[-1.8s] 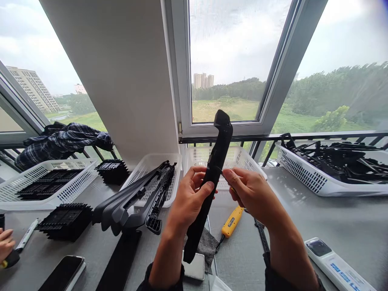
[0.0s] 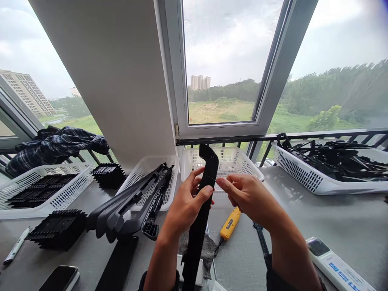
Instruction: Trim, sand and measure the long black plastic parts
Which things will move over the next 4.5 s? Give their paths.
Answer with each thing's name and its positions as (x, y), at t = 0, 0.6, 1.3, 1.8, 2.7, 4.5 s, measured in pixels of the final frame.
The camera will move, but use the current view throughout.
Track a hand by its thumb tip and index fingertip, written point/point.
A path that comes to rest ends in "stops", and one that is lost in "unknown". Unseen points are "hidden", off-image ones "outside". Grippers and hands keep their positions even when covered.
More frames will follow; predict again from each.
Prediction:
long black plastic part with curved end: (199, 218) (195, 221) (211, 221) (211, 214) (206, 217) outside
yellow and black utility knife: hidden (232, 185) hidden hidden (229, 188) outside
left hand: (213, 186)/(209, 169) (213, 180)/(208, 169) (213, 180)/(213, 178) (212, 178)/(209, 178) (212, 175)/(207, 177) outside/(222, 249)
right hand: (216, 176)/(234, 199) (221, 172)/(238, 196) (212, 171)/(223, 198) (215, 170)/(224, 196) (219, 177)/(234, 199) outside/(255, 286)

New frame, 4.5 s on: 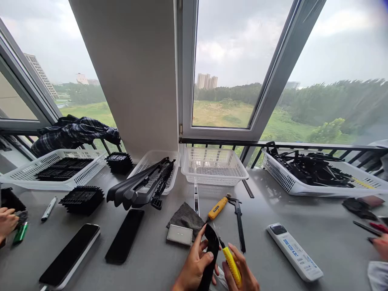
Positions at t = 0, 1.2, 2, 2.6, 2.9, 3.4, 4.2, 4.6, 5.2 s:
long black plastic part with curved end: (210, 265) (204, 283) (207, 287) (208, 286) (206, 288) (207, 290) (205, 287) (191, 286) (159, 270)
yellow and black utility knife: (230, 263) (246, 287) (244, 285) (246, 281) (252, 268) (235, 269) (239, 265) (240, 263) (234, 264)
left hand: (213, 253)/(208, 225) (214, 259)/(206, 228) (218, 263)/(210, 231) (218, 265)/(210, 232) (215, 263)/(208, 230) (216, 264)/(209, 232) (211, 262)/(205, 239) (199, 276)/(199, 270) (179, 241)/(176, 224)
right hand: (227, 262)/(228, 249) (243, 287)/(235, 273) (241, 285)/(233, 268) (242, 281)/(236, 264) (252, 280)/(251, 255) (238, 282)/(226, 251) (238, 282)/(226, 255) (242, 279)/(230, 259) (236, 275)/(224, 260)

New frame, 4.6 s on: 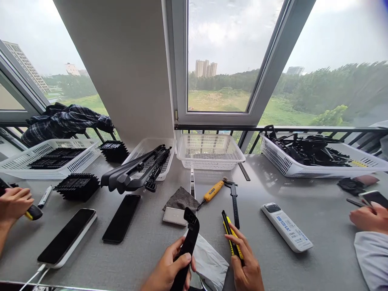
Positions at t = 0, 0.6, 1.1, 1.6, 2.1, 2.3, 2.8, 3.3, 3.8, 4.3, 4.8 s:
long black plastic part with curved end: (185, 260) (154, 247) (166, 246) (205, 247) (202, 247) (203, 246) (205, 245) (203, 247) (202, 247) (192, 239) (192, 228)
yellow and black utility knife: (233, 239) (229, 239) (227, 238) (220, 236) stops
gray-white sanding block: (175, 217) (175, 217) (182, 216) (221, 249) (214, 213) (216, 210) (216, 209) (211, 213) (223, 206) (206, 180) (206, 179)
left hand: (192, 251)/(193, 246) (174, 221)/(171, 207) (177, 227)/(175, 216) (215, 261)/(211, 242) (217, 259)/(211, 240) (212, 261)/(210, 240) (210, 262)/(210, 239) (210, 260)/(210, 239) (216, 254)/(211, 237) (206, 217)/(204, 198) (201, 213)/(201, 193)
right hand: (235, 253)/(224, 236) (229, 250)/(218, 237) (226, 249)/(216, 239) (227, 250)/(227, 237) (221, 212)/(225, 205) (219, 211)/(223, 206) (217, 212)/(220, 208) (215, 212)/(217, 208) (223, 215)/(226, 211) (208, 188)/(208, 189) (208, 185)/(205, 178)

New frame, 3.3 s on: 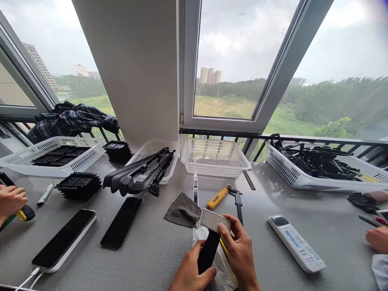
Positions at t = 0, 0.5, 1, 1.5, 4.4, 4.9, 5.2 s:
long black plastic part with curved end: (206, 259) (205, 259) (195, 249) (195, 237) hidden hidden hidden
gray-white sanding block: (215, 222) (229, 216) (212, 187) (211, 185) (212, 200) (203, 201) (200, 201)
left hand: (214, 274)/(214, 250) (221, 268)/(215, 248) (211, 226)/(209, 206) (205, 221)/(205, 199) unknown
right hand: (221, 222)/(222, 217) (229, 225)/(232, 221) (214, 195)/(214, 196) (213, 192)/(210, 184) (215, 193)/(218, 204) (209, 193)/(211, 204) (207, 195)/(209, 205)

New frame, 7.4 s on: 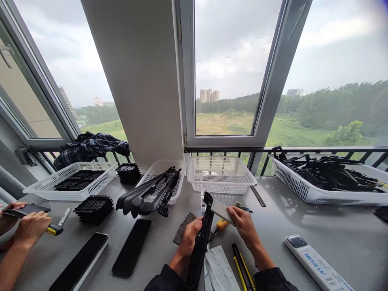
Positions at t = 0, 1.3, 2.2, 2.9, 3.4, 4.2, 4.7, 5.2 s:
long black plastic part with curved end: (201, 245) (202, 245) (200, 243) (197, 245) (196, 246) (198, 247) (199, 252) (201, 255)
gray-white sanding block: (222, 212) (223, 220) (214, 216) (220, 217) (211, 218) (210, 215) (217, 216) (215, 220)
right hand: (226, 207)/(224, 217) (225, 211)/(228, 221) (213, 222)/(215, 219) (223, 222)/(219, 215) (215, 231)/(210, 225) (217, 227)/(212, 220) (219, 211)/(217, 212) (217, 214)/(218, 216)

